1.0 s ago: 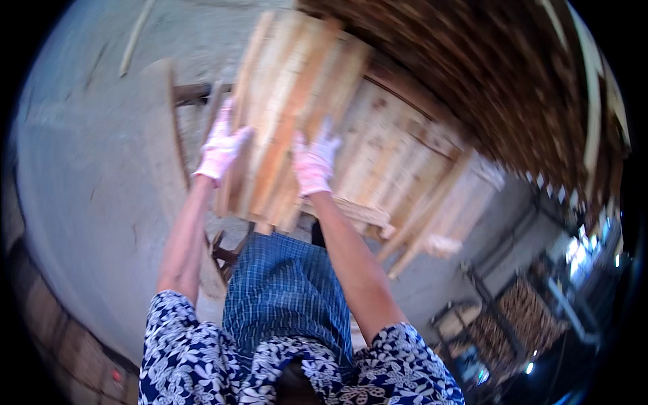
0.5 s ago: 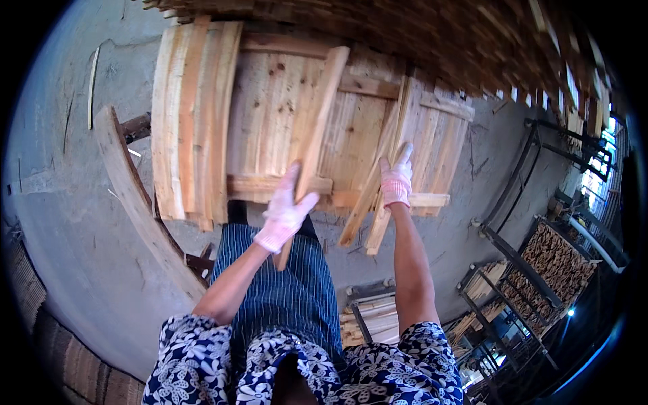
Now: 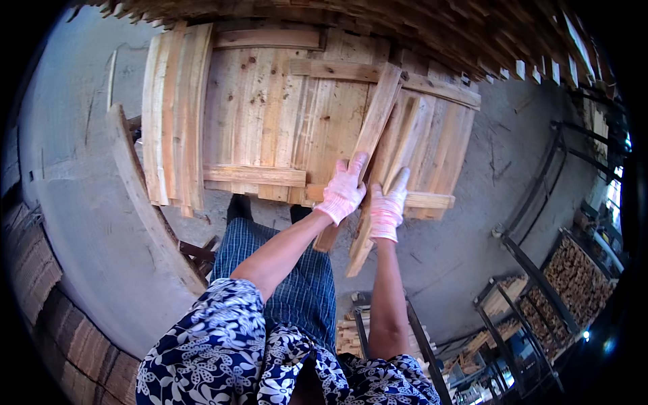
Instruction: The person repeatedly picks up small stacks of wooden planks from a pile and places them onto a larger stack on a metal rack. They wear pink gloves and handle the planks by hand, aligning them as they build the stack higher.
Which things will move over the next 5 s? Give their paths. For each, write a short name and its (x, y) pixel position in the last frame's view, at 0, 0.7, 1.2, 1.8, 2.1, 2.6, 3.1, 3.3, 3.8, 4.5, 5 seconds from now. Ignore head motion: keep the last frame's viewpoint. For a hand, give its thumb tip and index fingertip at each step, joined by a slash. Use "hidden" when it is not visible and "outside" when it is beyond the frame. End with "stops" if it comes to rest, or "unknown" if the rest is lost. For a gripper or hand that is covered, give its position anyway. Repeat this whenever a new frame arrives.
long wooden bench: (142, 208) (142, 208) (142, 208) (142, 208) (142, 208) (142, 208) (142, 208) (142, 208) (142, 208) (142, 208) (185, 248)
single wooden plank: (361, 154) (212, 131) (193, 142) (193, 142) (193, 142) hidden hidden hidden hidden hidden hidden
small bunch of wooden planks: (390, 180) (312, 136) (269, 124) (312, 134) (365, 138) (349, 121) (287, 130) stops
left hand: (360, 185)/(359, 155) (272, 148)/(261, 117) (214, 138)/(206, 131) (239, 135)/(219, 131) (257, 138)/(233, 132) (243, 143)/(213, 143) (209, 190)/(192, 193) (267, 197)/(260, 191) (326, 139)/(334, 144) (248, 229)/(238, 225) (217, 237)/(213, 235)
right hand: (375, 185)/(409, 169) (330, 140)/(362, 112) (308, 109)/(341, 86) (348, 118)/(364, 91) (402, 121)/(416, 104) (374, 121)/(370, 101) (342, 128)/(349, 99) (349, 206)/(357, 191) (363, 213)/(358, 211) (311, 240)/(313, 228) (242, 228)/(247, 213)

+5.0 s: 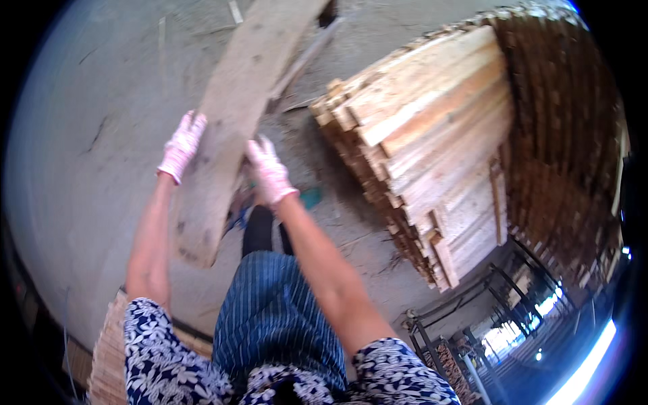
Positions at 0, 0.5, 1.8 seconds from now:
long wooden bench: (231, 116) (189, 152) (301, 277)
left hand: (198, 125)/(187, 117) (164, 176)/(156, 175) (233, 221)/(220, 186)
right hand: (248, 149)/(257, 138) (200, 205)/(206, 193) (208, 225)/(197, 212)

